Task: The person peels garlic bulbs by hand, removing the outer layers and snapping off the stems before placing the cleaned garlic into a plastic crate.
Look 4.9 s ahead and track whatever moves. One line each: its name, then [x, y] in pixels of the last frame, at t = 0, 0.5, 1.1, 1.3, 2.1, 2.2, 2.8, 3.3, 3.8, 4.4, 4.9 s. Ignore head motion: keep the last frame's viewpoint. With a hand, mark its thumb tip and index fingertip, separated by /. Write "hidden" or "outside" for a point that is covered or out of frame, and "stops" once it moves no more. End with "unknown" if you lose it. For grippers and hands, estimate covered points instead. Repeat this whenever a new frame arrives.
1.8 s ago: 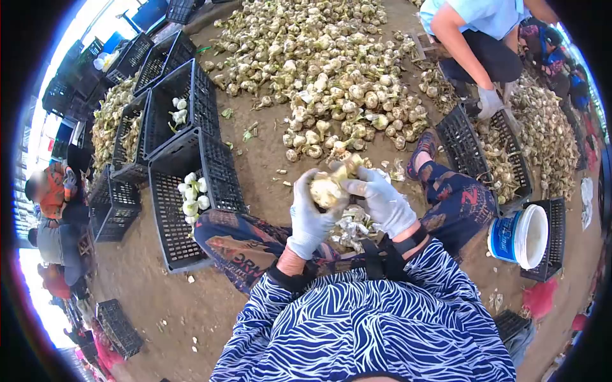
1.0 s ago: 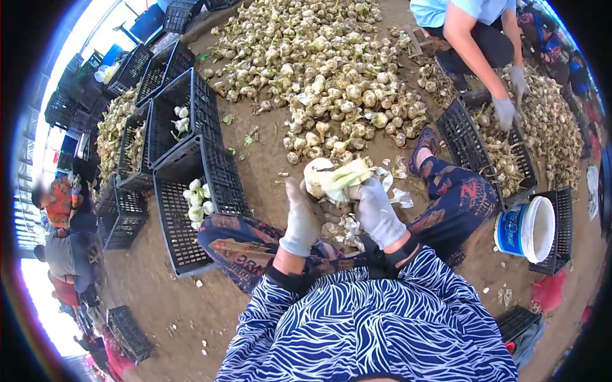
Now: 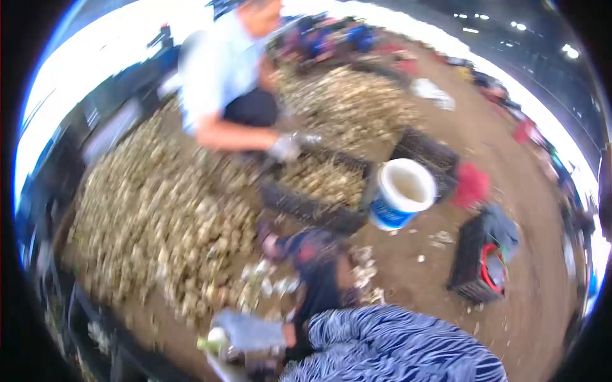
garlic bulb: [217, 340] [238, 322] [226, 322] [226, 318] [223, 342] [222, 338] [217, 343] [229, 339] [228, 332] [227, 320] [204, 333]
left hand: [213, 342]/[221, 332] [218, 321]/[227, 312] [227, 326]/[221, 317] [225, 322]/[223, 313] [194, 331]/[226, 320] [190, 332]/[224, 318] [207, 343]/[216, 334] [227, 348]/[228, 333] [227, 338]/[218, 332] [234, 334]/[236, 333] [193, 337]/[195, 322]
right hand: [227, 350]/[216, 327] [236, 321]/[230, 310] [233, 309]/[228, 302] [235, 312]/[233, 304] [230, 331]/[215, 322] [228, 331]/[219, 322] [227, 327]/[223, 327] [218, 306]/[213, 296] [218, 324]/[228, 317] [223, 295]/[223, 313] [202, 317]/[203, 312]

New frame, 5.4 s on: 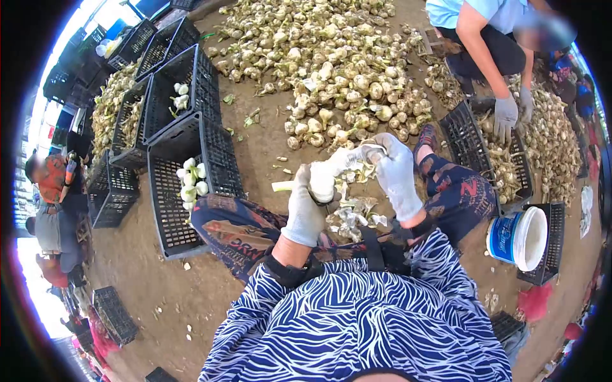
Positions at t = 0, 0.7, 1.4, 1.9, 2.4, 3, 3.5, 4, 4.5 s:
garlic bulb: [321, 181] [316, 184] [331, 184] [326, 179] [303, 173] [306, 167] [298, 174] hidden hidden
left hand: [303, 166]/[323, 166] [298, 171]/[310, 164] [307, 170]/[326, 160] [295, 162]/[325, 163] [283, 157]/[312, 157] [280, 155]/[299, 147] [274, 155]/[305, 153] [211, 138]/[224, 133] [376, 124]/[378, 112]
right hand: [364, 151]/[367, 147] [363, 174]/[365, 155] [386, 151]/[385, 153] [331, 196]/[335, 188] [368, 174]/[364, 144] [321, 168]/[331, 171] [343, 168]/[324, 144] [392, 76]/[385, 67] [443, 76]/[434, 74]

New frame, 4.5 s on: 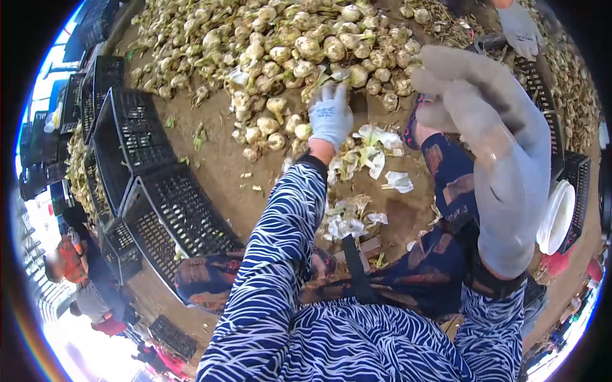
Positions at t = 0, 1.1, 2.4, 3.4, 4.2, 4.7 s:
garlic bulb: hidden [301, 121] [277, 301] [303, 323] [264, 292] [159, 274]
left hand: [344, 107]/[343, 88] [327, 146]/[325, 127] [302, 307]/[252, 279] [277, 326]/[315, 292] [233, 280]/[257, 260] [156, 280]/[152, 254]
right hand: [470, 86]/[434, 58] [515, 104]/[486, 81] [294, 312]/[285, 293] [356, 242]/[354, 214] [333, 268]/[330, 260] [318, 282]/[300, 246]

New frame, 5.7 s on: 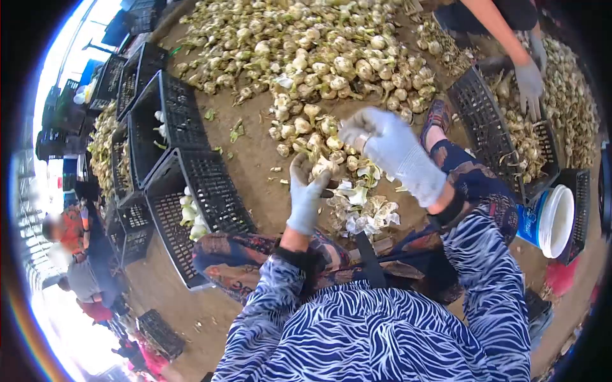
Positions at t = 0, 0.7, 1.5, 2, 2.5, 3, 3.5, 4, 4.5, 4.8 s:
garlic bulb: [323, 170] [297, 229] [304, 218] [305, 219] [315, 257] [302, 241] [294, 240] [281, 236] [280, 237] [184, 237]
left hand: [329, 174]/[309, 159] [313, 233]/[289, 199] [283, 209]/[308, 199] [285, 240]/[298, 192] [296, 247]/[313, 215] [278, 229]/[283, 189] [267, 234]/[273, 194] [252, 229]/[265, 202] [252, 224]/[285, 218] [174, 247]/[189, 222]
right hand: [340, 140]/[350, 134] [304, 224]/[301, 207] [333, 218]/[321, 209] [322, 243]/[315, 242] [376, 195]/[365, 174] [311, 247]/[311, 235] [322, 237]/[322, 212] [326, 200]/[326, 183] [295, 232]/[295, 226] [343, 209]/[350, 196]

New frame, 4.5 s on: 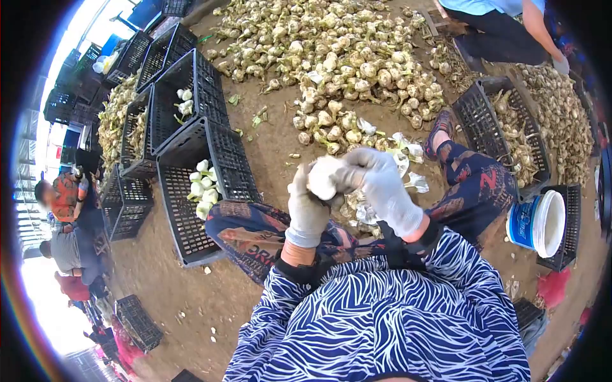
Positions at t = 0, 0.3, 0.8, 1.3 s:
garlic bulb: [324, 178] [217, 177] hidden hidden
garlic bulb: hidden hidden [342, 130] [358, 124]
left hand: [297, 166]/[328, 164] [203, 186]/[227, 161] [347, 137]/[344, 129] [365, 129]/[353, 117]
right hand: [344, 169]/[343, 166] [376, 168]/[380, 161] [427, 79]/[431, 63] [423, 98]/[426, 83]

